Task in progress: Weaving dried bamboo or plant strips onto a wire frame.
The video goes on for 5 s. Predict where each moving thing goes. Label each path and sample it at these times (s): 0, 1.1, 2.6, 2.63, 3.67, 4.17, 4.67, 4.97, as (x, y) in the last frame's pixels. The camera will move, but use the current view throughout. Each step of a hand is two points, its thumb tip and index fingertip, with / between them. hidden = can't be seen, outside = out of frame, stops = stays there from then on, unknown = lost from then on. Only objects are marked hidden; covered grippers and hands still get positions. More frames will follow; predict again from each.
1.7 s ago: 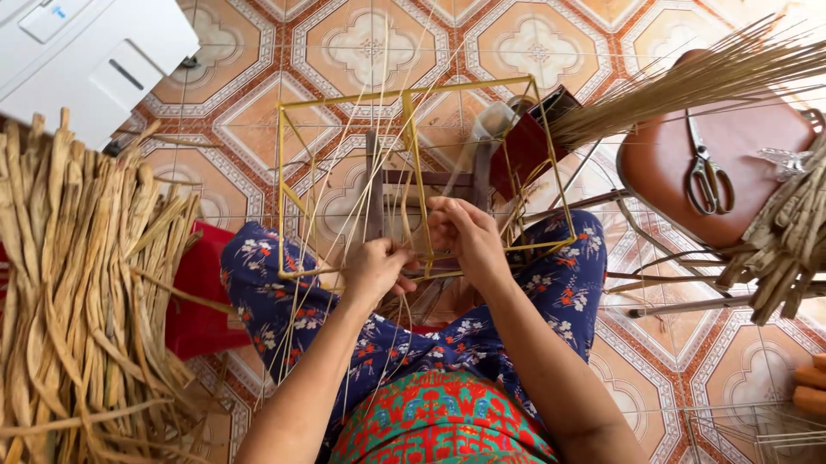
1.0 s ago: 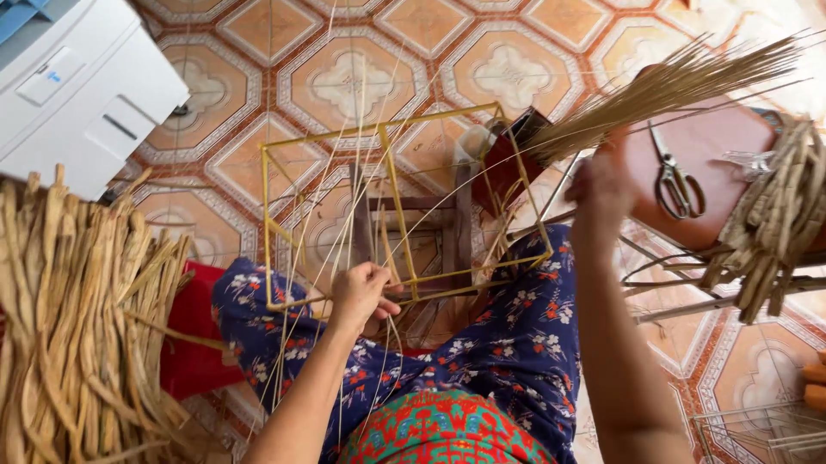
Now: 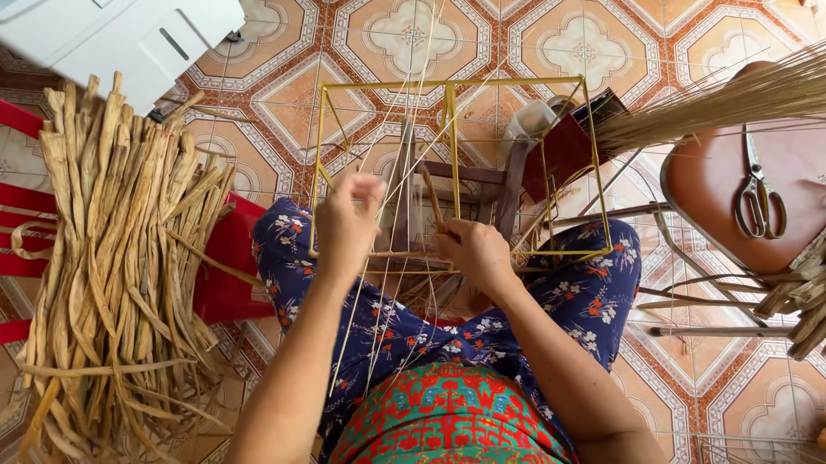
left hand: (389, 192)/(384, 190) (439, 246)/(440, 251) (437, 247)/(435, 256) (436, 246)/(434, 256) (438, 239)/(440, 242) stops
right hand: (436, 238)/(440, 234) (534, 191)/(521, 189) (808, 128)/(789, 125) (800, 128)/(782, 124) unknown

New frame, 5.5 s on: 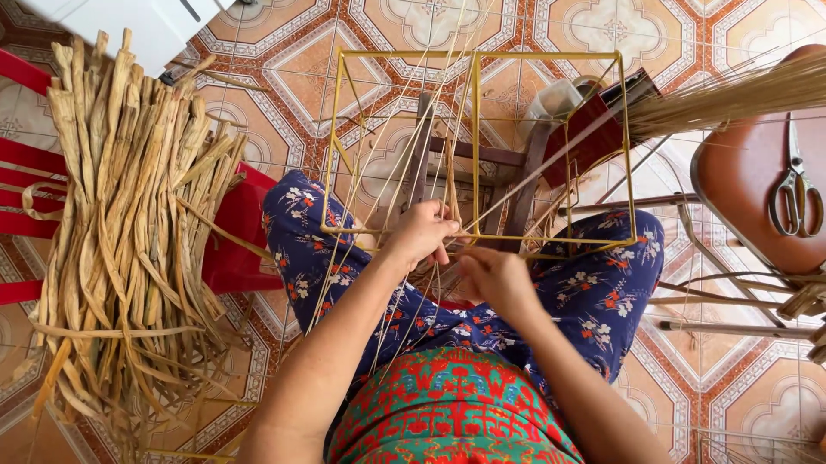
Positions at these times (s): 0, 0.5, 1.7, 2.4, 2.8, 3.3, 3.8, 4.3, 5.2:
short flat dried plant strip: (452, 180) (450, 183) (443, 178) (458, 251) (514, 270) (489, 265) (466, 260) hidden hidden
thin bamboo stick: (555, 157) (559, 178) (460, 195) (464, 192) (474, 185) (469, 151) (536, 166) (471, 177) (472, 157)
left hand: (454, 222)/(455, 224) (454, 225)/(453, 227) (450, 220)/(447, 218) (454, 225)/(462, 230) (461, 223)/(462, 225) (462, 221)/(460, 224) (463, 229)/(461, 242) (452, 215)/(450, 204) (464, 235)/(464, 231)
right hand: (463, 255)/(460, 261) (451, 245)/(443, 247) (455, 328)/(449, 344) (450, 251)/(444, 250) (496, 241)/(492, 258) (499, 229)/(485, 232) (472, 262)/(469, 267) (515, 233)/(492, 233) (513, 233)/(499, 233)

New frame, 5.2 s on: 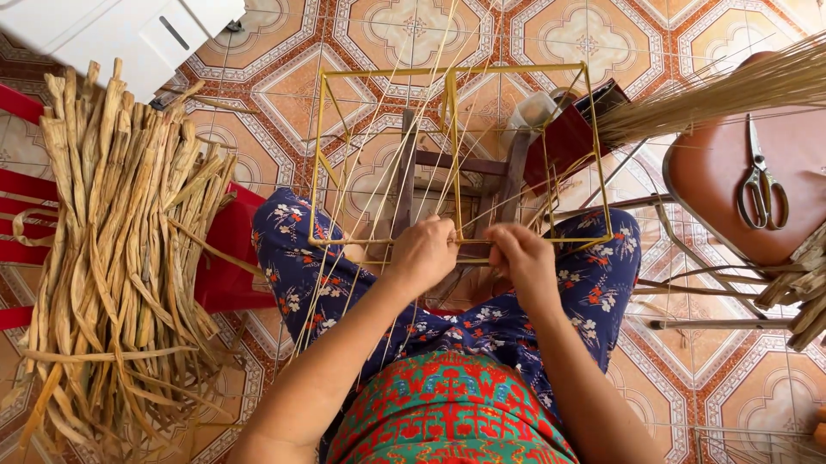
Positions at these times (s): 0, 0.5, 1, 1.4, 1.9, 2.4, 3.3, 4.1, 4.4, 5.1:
thin bamboo stick: (452, 161) (441, 166) (492, 153) (512, 162) (503, 157) (502, 155) (486, 154) (454, 150) (447, 170) (483, 180)
left hand: (448, 237)/(448, 234) (448, 227)/(449, 239) (462, 231)/(456, 226) (464, 231)/(460, 229) (463, 240)/(464, 231) (466, 230)/(461, 225) (475, 235)/(473, 232) (455, 221)/(454, 215) (448, 228)/(446, 210) (440, 267)/(417, 261)
right hand: (495, 233)/(482, 234) (481, 246)/(472, 255) (509, 232)/(488, 238) (477, 246)/(474, 218) (470, 255)/(471, 254) (493, 244)/(480, 252) (503, 227)/(485, 234) (480, 218)/(485, 223) stops

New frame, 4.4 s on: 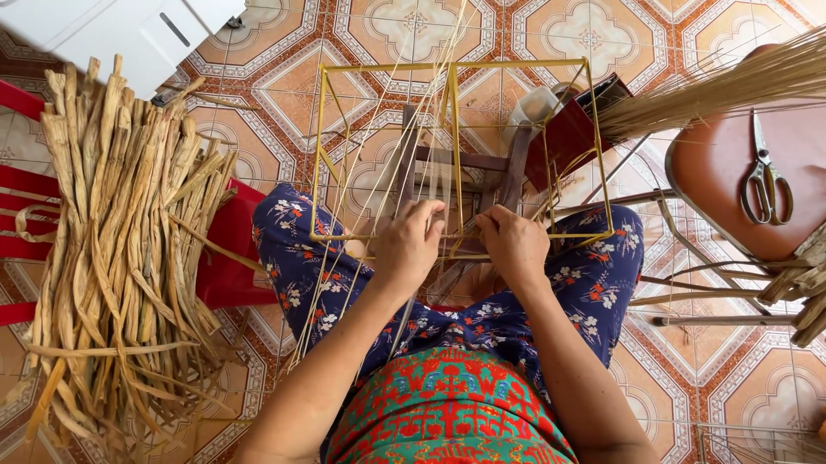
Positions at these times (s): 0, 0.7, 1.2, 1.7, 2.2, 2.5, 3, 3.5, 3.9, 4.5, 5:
yellow wire frame: (458, 152) (454, 151) (453, 153) (447, 158) (458, 165) (456, 162) (456, 161) (455, 163) (458, 161) (474, 156) (474, 160)
long flat dried plant strip: hidden hidden hidden hidden hidden hidden hidden (92, 235) (150, 251) (459, 250) (469, 257)
thin bamboo stick: (445, 168) (482, 178) (446, 179) (447, 195) (492, 153) stops
left hand: (446, 226)/(444, 209) (437, 266)/(414, 260) (442, 290)/(432, 302) (448, 286)/(432, 306) (219, 218)/(223, 214) (186, 257)/(174, 262) (123, 243)/(118, 243) (97, 234)/(103, 233) (139, 212)/(153, 207) (451, 259)/(468, 257) (467, 256)/(470, 247)
right hand: (477, 215)/(483, 222) (475, 216)/(482, 225) (475, 217)/(483, 226) (472, 220)/(482, 223) (478, 224)/(487, 224) (478, 222)/(486, 221) (481, 225)/(488, 226) (479, 225)/(487, 226) (480, 223)/(485, 220) (495, 214)/(492, 206) (482, 229)/(481, 220)

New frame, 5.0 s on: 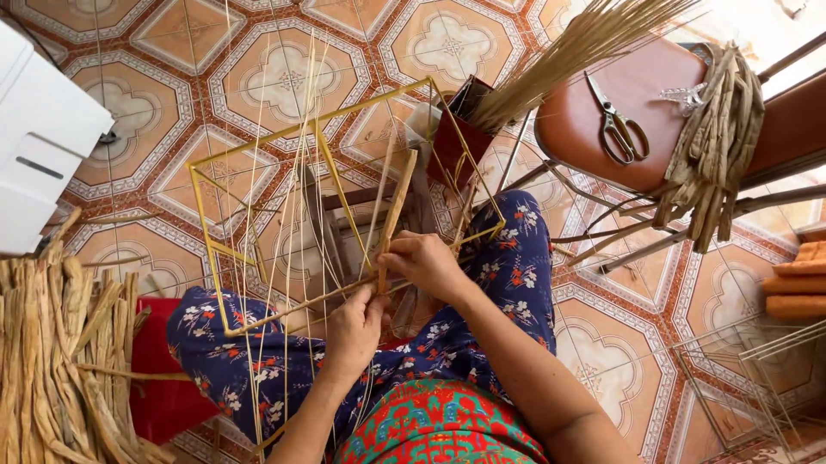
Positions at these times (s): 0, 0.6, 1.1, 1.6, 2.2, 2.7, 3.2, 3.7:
yellow wire frame: (346, 206) (340, 209) (339, 202) (337, 201) (333, 204) stops
long flat dried plant strip: (381, 296) (377, 300) (376, 291) (378, 314) (472, 358) (465, 362) (448, 361) (448, 357)
thin bamboo stick: (382, 187) (424, 189) (371, 201) (378, 197) (385, 193) (397, 197) stops
left hand: (380, 295)/(382, 284) (371, 273)/(370, 263) (359, 261)/(341, 236) (379, 276)/(380, 269) (380, 268)/(376, 266) (383, 278)/(385, 271) (382, 275)/(388, 270) (380, 270)/(379, 267)
right hand: (380, 267)/(377, 258) (379, 260)/(380, 254) (382, 256)/(385, 247) (386, 256)/(383, 244) (438, 311)/(428, 311) (438, 318)/(433, 317) (382, 264)/(374, 253) (383, 262)/(382, 255)

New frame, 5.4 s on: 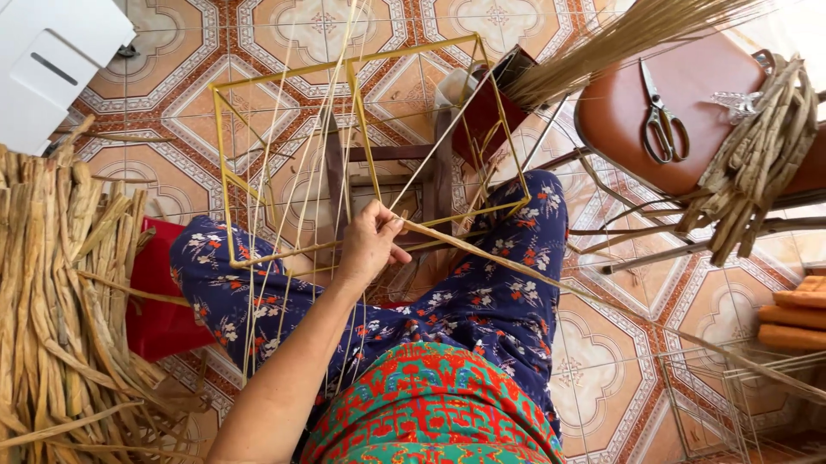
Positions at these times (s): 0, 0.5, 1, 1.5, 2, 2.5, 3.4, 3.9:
long flat dried plant strip: (568, 289) (553, 332) (532, 318) (484, 271) (484, 263) (443, 276) (426, 210) (447, 200)

